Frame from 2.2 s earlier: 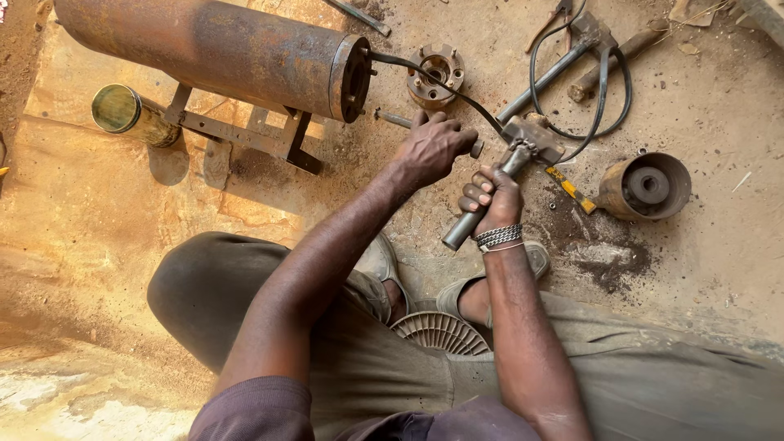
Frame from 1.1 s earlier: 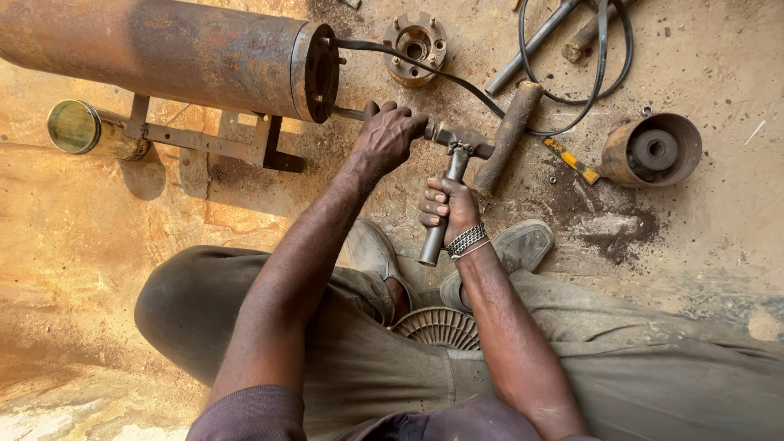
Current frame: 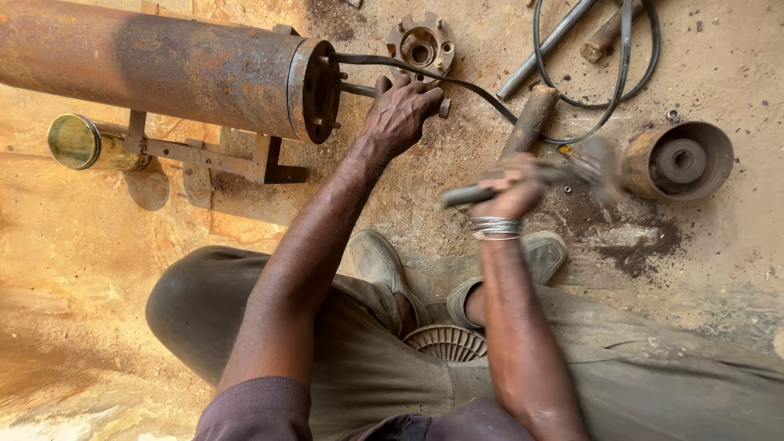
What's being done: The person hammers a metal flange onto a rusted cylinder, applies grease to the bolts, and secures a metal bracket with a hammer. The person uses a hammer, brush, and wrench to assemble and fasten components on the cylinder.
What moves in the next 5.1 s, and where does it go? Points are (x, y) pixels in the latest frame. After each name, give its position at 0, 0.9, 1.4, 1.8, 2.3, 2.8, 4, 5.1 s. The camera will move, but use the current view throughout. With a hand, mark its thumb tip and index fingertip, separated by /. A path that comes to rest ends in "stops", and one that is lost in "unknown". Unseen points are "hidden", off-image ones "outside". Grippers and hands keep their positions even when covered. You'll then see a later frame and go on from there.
small hammer with steel pipe handle: (539, 180) (609, 167) (489, 165) (544, 154) (472, 173) (507, 162) (520, 160) (538, 156)
long steel bolt-shaped punch: (394, 98) (386, 119) (408, 108) (387, 86) (391, 78) (391, 61) (388, 87) (382, 117)
left hand: (432, 93)/(449, 70) (413, 120)/(429, 111) (434, 112)/(452, 107) (418, 83)/(439, 72) (416, 85)/(445, 62) (419, 63)/(444, 48) (411, 76)/(448, 62) (413, 112)/(448, 84)
right hand: (542, 145)/(538, 169) (596, 149)/(598, 159) (468, 171)/(479, 169) (529, 147)/(526, 144) (443, 170)/(453, 166) (490, 153)/(497, 165) (505, 156)/(510, 158) (524, 139)/(530, 148)

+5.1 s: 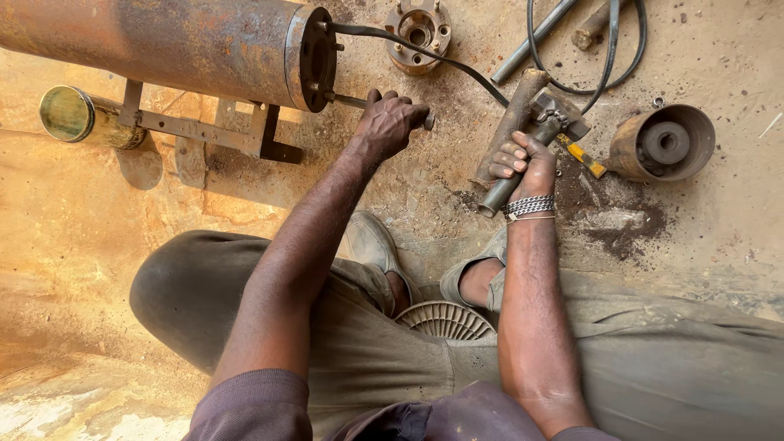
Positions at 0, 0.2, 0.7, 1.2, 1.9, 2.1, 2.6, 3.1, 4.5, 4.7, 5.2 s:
small hammer with steel pipe handle: (533, 148) (597, 145) (486, 157) (599, 151) (551, 130) (622, 134) (473, 157) (639, 143) (535, 173) stops
long steel bolt-shaped punch: (381, 108) (383, 106) (405, 119) (381, 101) (384, 83) (381, 85) (394, 81) (377, 69) (535, 175) stops
large rusted cylinder with black cable: (153, 36) (153, 36) (153, 36) (153, 36) (153, 36) (153, 36) (153, 36) (153, 36) (145, 52) (135, 56) (172, 50)
rusty angle-iron stand: (202, 130) (202, 130) (202, 130) (202, 130) (202, 130) (202, 130) (202, 130) (202, 130) (197, 139) (182, 154) (236, 140)
left hand: (411, 104)/(446, 75) (411, 84)/(459, 76) (428, 128)/(446, 117) (406, 104)/(419, 108) (414, 78)/(437, 66) (400, 85)/(430, 78) (419, 81)/(454, 63) (396, 76)/(434, 57) (226, 127)/(234, 136) (220, 145)/(230, 132) (245, 112)/(221, 154)
right hand: (519, 132)/(525, 141) (582, 128)/(586, 141) (468, 146)/(469, 152) (592, 126)/(597, 144) (535, 112)/(539, 124) (615, 108)/(614, 129) (457, 145)/(462, 151) (642, 110)/(630, 133) (381, 87)/(410, 49) (229, 96)/(246, 70) (401, 9)/(395, 14)

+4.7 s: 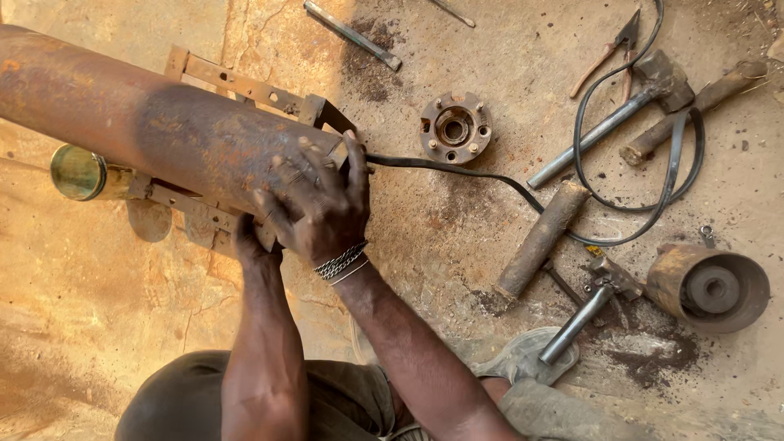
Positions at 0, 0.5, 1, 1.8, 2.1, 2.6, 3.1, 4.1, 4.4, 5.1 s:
large rusted cylinder with black cable: (165, 132) (205, 113) (225, 105) stops
rusty angle-iron stand: (202, 206) (260, 194) (266, 193) stops
round slotted metal flange with bolts: (454, 129) (454, 129) (464, 151) (513, 206) (460, 251) (486, 181) (477, 182) (480, 176) (471, 179) (446, 179)
left hand: (241, 203)/(253, 187) (271, 174)/(242, 212) (283, 138)/(261, 120) (425, 164)/(499, 136) (427, 204)/(477, 205) (461, 189)/(478, 185) (456, 191)/(456, 185) (456, 193)/(455, 193) (449, 190)/(458, 181) (389, 179)/(425, 181)
right hand: (257, 192)/(278, 162) (450, 109)/(442, 107) (450, 174)/(467, 157) (570, 187)/(547, 190) (474, 234)/(480, 244) (509, 153)/(503, 167) (507, 160)/(498, 163) (506, 150)/(498, 152) (493, 168)/(487, 167) (452, 203)/(456, 196)

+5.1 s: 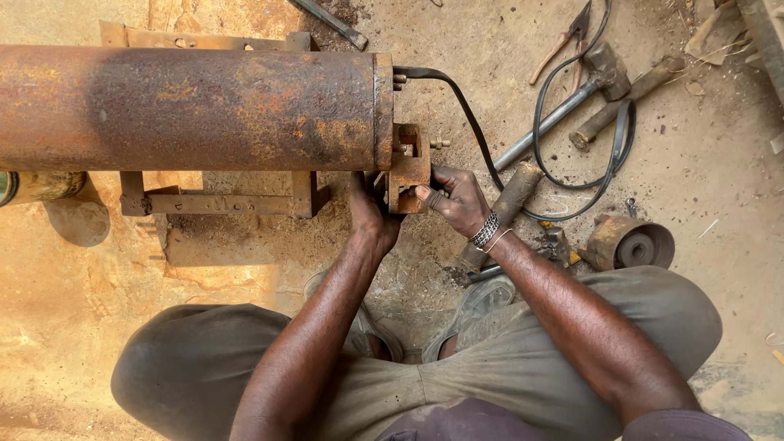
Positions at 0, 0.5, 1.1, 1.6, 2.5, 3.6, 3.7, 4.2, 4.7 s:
round slotted metal flange with bolts: (408, 168) (394, 169) (392, 167) (390, 165) (392, 164) (386, 163) stops
right hand: (416, 192)/(417, 183) (408, 193)/(405, 176) (402, 190)/(402, 178) (401, 190)/(403, 181) (403, 189)/(404, 177) (396, 188)/(404, 174) (395, 189)/(403, 174) (397, 187)/(399, 176) (395, 188)/(405, 172)

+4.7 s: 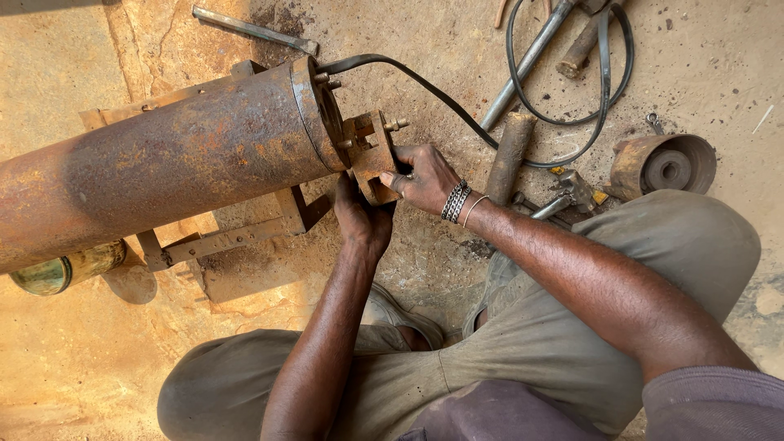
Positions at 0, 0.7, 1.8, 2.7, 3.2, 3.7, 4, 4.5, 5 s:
round slotted metal flange with bolts: (371, 157) (394, 153) (383, 171) (382, 164) (374, 163) (367, 159) stops
left hand: (342, 177)/(364, 162) (376, 173)/(397, 159) (370, 201)/(382, 188) (395, 185)/(365, 163) (384, 188)/(365, 167) (400, 198)/(360, 169) (406, 209)/(359, 167) (405, 209)/(356, 166) (403, 215)/(356, 171)
right hand: (387, 180)/(396, 162) (408, 173)/(397, 155) (393, 156)/(388, 166) (413, 122)/(405, 116) (406, 130)/(388, 113) (404, 130)/(391, 95) (403, 131)/(386, 104) (401, 131)/(378, 121) (399, 139)/(378, 121)

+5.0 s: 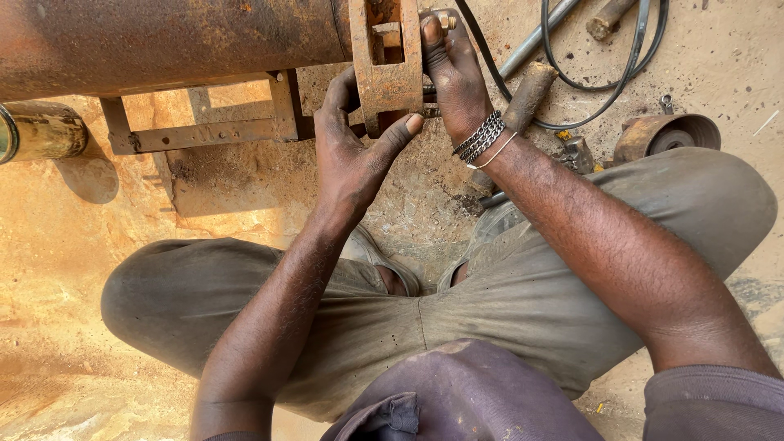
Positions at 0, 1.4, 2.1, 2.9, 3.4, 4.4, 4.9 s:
round slotted metal flange with bolts: (386, 62) (378, 59) (467, 49) (415, 103) (423, 109) (415, 107) (415, 107)
open greenish grease tin: (37, 131) (37, 131) (37, 131) (37, 131) (37, 131) (3, 122) outside
left hand: (420, 122)/(375, 67) (350, 93)/(349, 69) (437, 94)/(423, 61) outside outside (1, 141)/outside outside
right hand: (431, 36)/(405, 26) (417, 37)/(399, 29) (448, 79)/(447, 83) (414, 125)/(405, 123) (424, 134)/(417, 112) (476, 161)/(471, 133) (455, 122)/(438, 88)

